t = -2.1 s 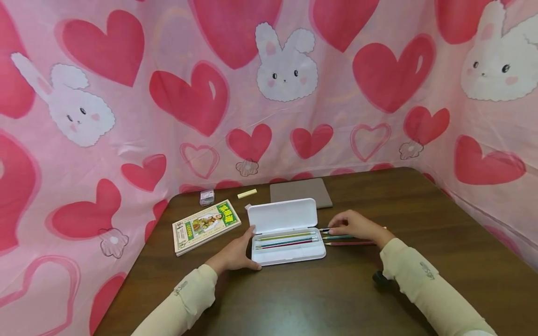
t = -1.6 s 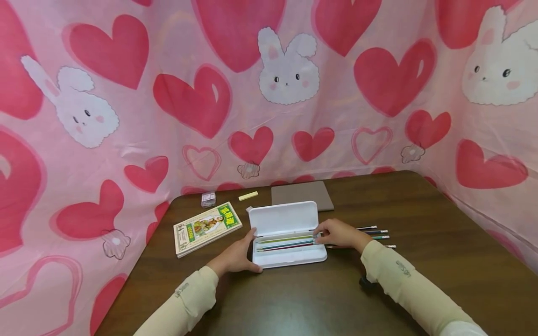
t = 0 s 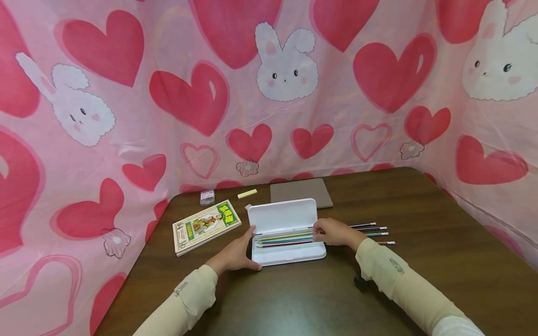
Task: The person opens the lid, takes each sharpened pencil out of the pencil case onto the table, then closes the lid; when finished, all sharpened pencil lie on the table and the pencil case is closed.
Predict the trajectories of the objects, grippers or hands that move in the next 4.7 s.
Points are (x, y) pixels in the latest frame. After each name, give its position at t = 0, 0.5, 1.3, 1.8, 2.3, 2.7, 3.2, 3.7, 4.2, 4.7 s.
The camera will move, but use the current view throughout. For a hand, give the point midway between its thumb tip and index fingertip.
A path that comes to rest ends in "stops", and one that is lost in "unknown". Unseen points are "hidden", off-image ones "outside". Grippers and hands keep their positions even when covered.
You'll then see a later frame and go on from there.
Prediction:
teal pencil: (286, 240) (292, 238) (334, 232) (351, 235) (358, 240) (359, 243) (360, 248) (359, 245) (349, 246) (349, 246)
right hand: (316, 241) (322, 236) (365, 234) (382, 237) (391, 243) (395, 245) (397, 249) (395, 250) (369, 237) (333, 235)

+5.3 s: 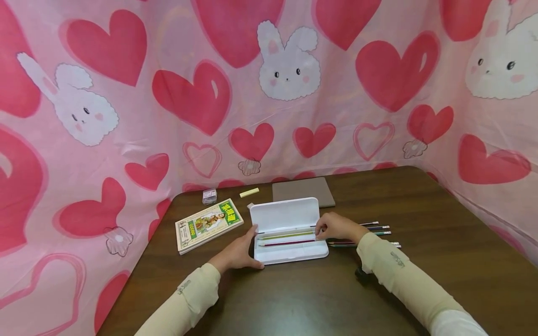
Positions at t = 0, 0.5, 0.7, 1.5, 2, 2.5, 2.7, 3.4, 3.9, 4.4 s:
red pencil: (289, 243) (288, 241) (289, 238) (320, 230) (345, 235) (357, 241) (361, 244) (360, 249) (359, 249) (351, 247)
right hand: (317, 241) (315, 241) (315, 240) (350, 232) (375, 237) (390, 245) (395, 248) (399, 254) (398, 253) (388, 245)

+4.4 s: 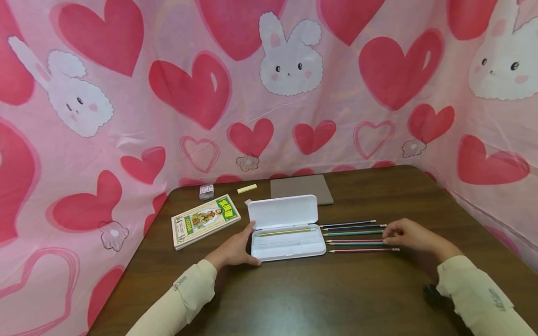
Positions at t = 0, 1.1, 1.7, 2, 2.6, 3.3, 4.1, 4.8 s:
yellow pencil: (285, 232) (285, 232) (286, 235) (287, 235) (302, 230) (335, 234) (360, 245) (364, 254)
right hand: (386, 244) (315, 235) (314, 238) (313, 236) (330, 229) (364, 234) (393, 248) (399, 255)

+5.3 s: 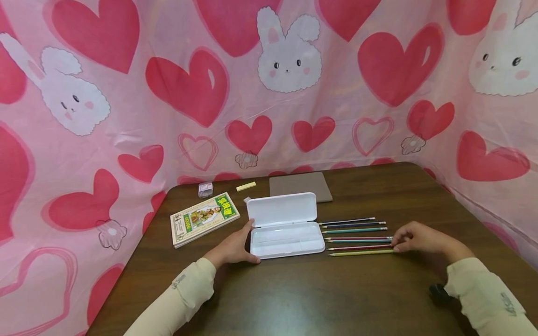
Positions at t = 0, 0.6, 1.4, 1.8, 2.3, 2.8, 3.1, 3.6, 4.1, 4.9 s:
dark blue pencil: hidden hidden hidden hidden (286, 240) (292, 237) (299, 235) (319, 235) (337, 239) (364, 256)
right hand: (397, 251) (358, 232) (315, 242) (314, 243) (315, 241) (318, 235) (328, 234) (349, 235) (370, 240) (401, 254)

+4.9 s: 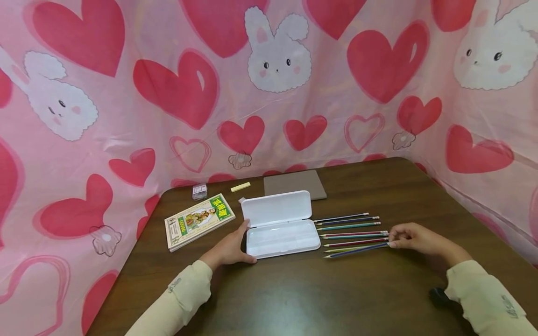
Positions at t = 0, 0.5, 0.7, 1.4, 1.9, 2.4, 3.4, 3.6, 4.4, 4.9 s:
right hand: (394, 247) (401, 252) (401, 254) (400, 254) (376, 239) (349, 225) (310, 202) (310, 203) (315, 207) (314, 226)

